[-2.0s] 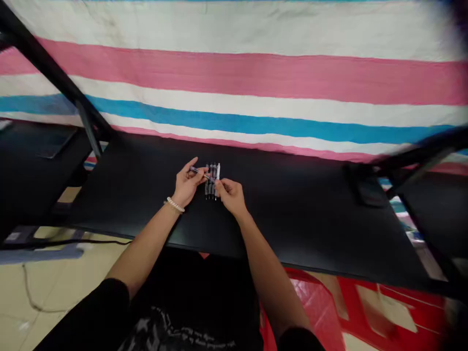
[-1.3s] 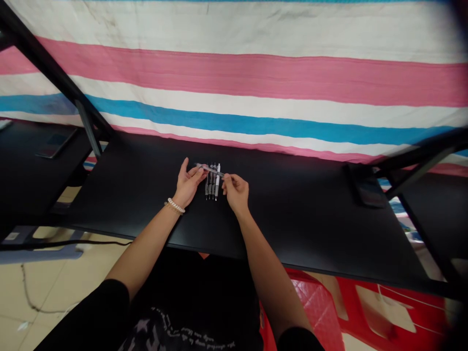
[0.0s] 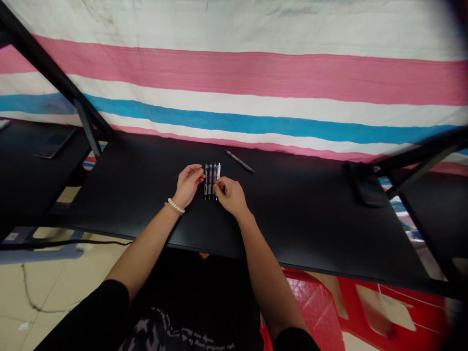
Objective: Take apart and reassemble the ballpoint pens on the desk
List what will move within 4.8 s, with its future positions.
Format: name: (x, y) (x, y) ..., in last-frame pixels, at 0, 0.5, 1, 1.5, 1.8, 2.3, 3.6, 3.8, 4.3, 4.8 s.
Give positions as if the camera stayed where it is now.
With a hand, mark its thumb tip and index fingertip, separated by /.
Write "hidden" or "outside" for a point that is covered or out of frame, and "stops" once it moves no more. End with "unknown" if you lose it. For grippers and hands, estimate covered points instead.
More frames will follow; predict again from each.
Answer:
white ballpoint pen: (218, 179) (227, 180) (209, 179) (211, 177) (210, 175) (208, 174) (210, 172) (209, 173) (209, 174) (205, 172)
left hand: (204, 170)/(201, 167) (203, 171)/(201, 169) (203, 167)/(202, 163) (203, 168)/(202, 168) (199, 166)/(198, 168) (197, 164)/(197, 167) (198, 163)/(196, 166) (197, 163)/(197, 164) (198, 163)/(198, 163) (193, 162)/(193, 164)
right hand: (216, 185)/(215, 188) (224, 186)/(222, 186) (214, 183)/(215, 182) (218, 179)/(214, 187) (217, 178)/(216, 176) (217, 181)/(220, 175) (228, 176)/(226, 172) (222, 178)/(221, 180) (217, 183)/(221, 177) (224, 178)/(226, 176)

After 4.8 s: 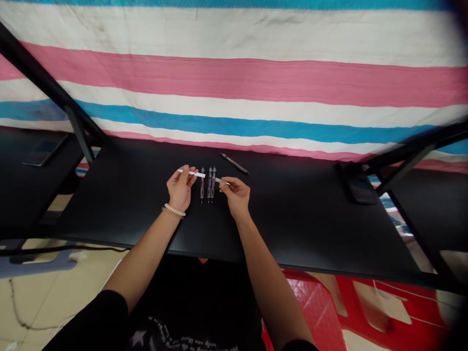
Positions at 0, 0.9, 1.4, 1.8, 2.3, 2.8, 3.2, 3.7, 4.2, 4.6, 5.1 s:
right hand: (220, 181)/(222, 179) (215, 185)/(217, 182) (214, 185)/(217, 183) (217, 180)/(214, 185) (211, 187)/(214, 179) (214, 184)/(213, 185) (213, 184)/(211, 186) stops

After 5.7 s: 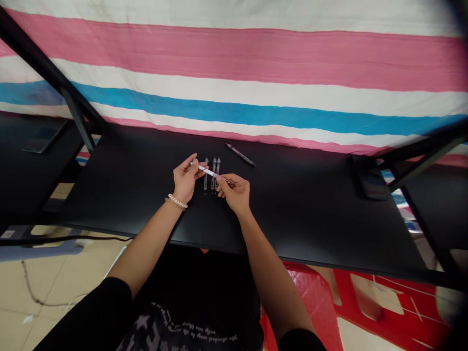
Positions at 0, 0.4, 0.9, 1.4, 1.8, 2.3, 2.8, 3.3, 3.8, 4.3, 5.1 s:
white ballpoint pen: (210, 173) (210, 172) (210, 172) (210, 173) (210, 172) (236, 165) (235, 160) stops
dark grey ballpoint pen: (217, 174) (217, 174) (217, 174) (217, 174) (217, 174) (217, 174) (217, 174) (218, 174) (219, 173) (221, 174) (208, 170)
left hand: (200, 158)/(198, 154) (199, 158)/(198, 155) (198, 158)/(191, 148) (199, 157)/(192, 148) (199, 157)/(187, 149) (200, 159)/(194, 153) (206, 166)/(206, 162) (206, 167)/(207, 166) (205, 168)/(205, 166) (206, 168)/(206, 166) (205, 161)/(202, 163)
right hand: (217, 175)/(216, 179) (217, 175)/(217, 178) (216, 176)/(216, 178) (216, 175)/(217, 179) (217, 175)/(218, 178) (247, 166)/(245, 167) (244, 167)/(248, 158) (214, 184)/(214, 186) (217, 182)/(218, 185) (220, 184)/(216, 183) (219, 175)/(216, 174)

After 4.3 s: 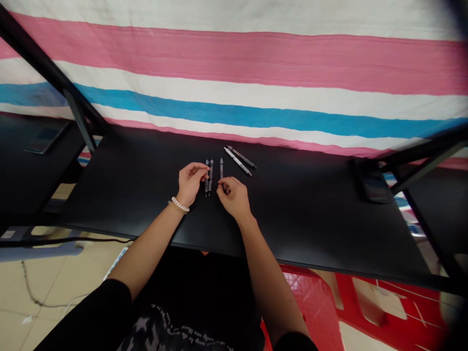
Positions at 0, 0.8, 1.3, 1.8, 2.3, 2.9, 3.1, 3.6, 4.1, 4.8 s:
dark grey ballpoint pen: (222, 175) (209, 172) (208, 173) (209, 172) (209, 172) (208, 172) (208, 171) (209, 171) (208, 169) (211, 174)
left hand: (207, 170)/(207, 168) (206, 163)/(203, 165) (206, 163)/(203, 166) (205, 162)/(202, 165) (206, 162)/(202, 165) (204, 162)/(201, 165) (204, 161)/(201, 165) (203, 161)/(200, 164) (200, 159)/(198, 164) (204, 162)/(197, 157)
right hand: (220, 186)/(217, 185) (220, 176)/(217, 176) (218, 180)/(218, 178) (220, 176)/(219, 175) (219, 179)/(219, 171) (221, 177)/(218, 173) (220, 178)/(220, 171) (221, 178)/(222, 173) (228, 174)/(229, 172) (218, 179)/(220, 175)

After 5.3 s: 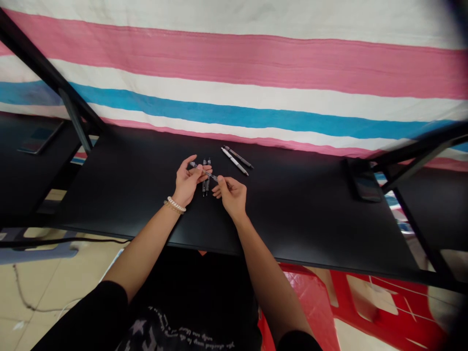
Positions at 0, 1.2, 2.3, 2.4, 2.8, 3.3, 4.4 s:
right hand: (218, 175)/(214, 183) (214, 180)/(214, 181) (215, 179)/(213, 186) (215, 180)/(213, 185) (217, 179)/(216, 192) (216, 180)/(214, 175) (219, 179)/(217, 173)

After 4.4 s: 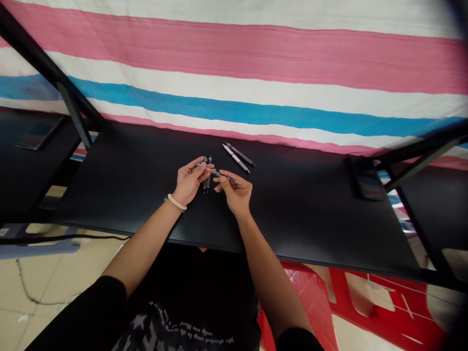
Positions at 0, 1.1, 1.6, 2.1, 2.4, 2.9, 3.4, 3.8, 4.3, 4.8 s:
dark grey ballpoint pen: (216, 174) (215, 173) (216, 169) (229, 164) stops
left hand: (207, 163)/(205, 158) (205, 163)/(204, 155) (201, 159)/(195, 152) (196, 160)/(195, 161) (198, 161)/(196, 162) (198, 162)/(196, 163) (199, 162)/(196, 165) (203, 160)/(202, 158) (210, 170)/(205, 162) (208, 170)/(201, 164)
right hand: (220, 176)/(218, 170) (220, 176)/(218, 170) (222, 173)/(221, 168) (234, 172)/(229, 169) (231, 175)/(226, 167) (208, 184)/(205, 183) (218, 182)/(215, 180) (213, 181)/(216, 180) (220, 186)/(216, 183) (220, 191)/(214, 182)

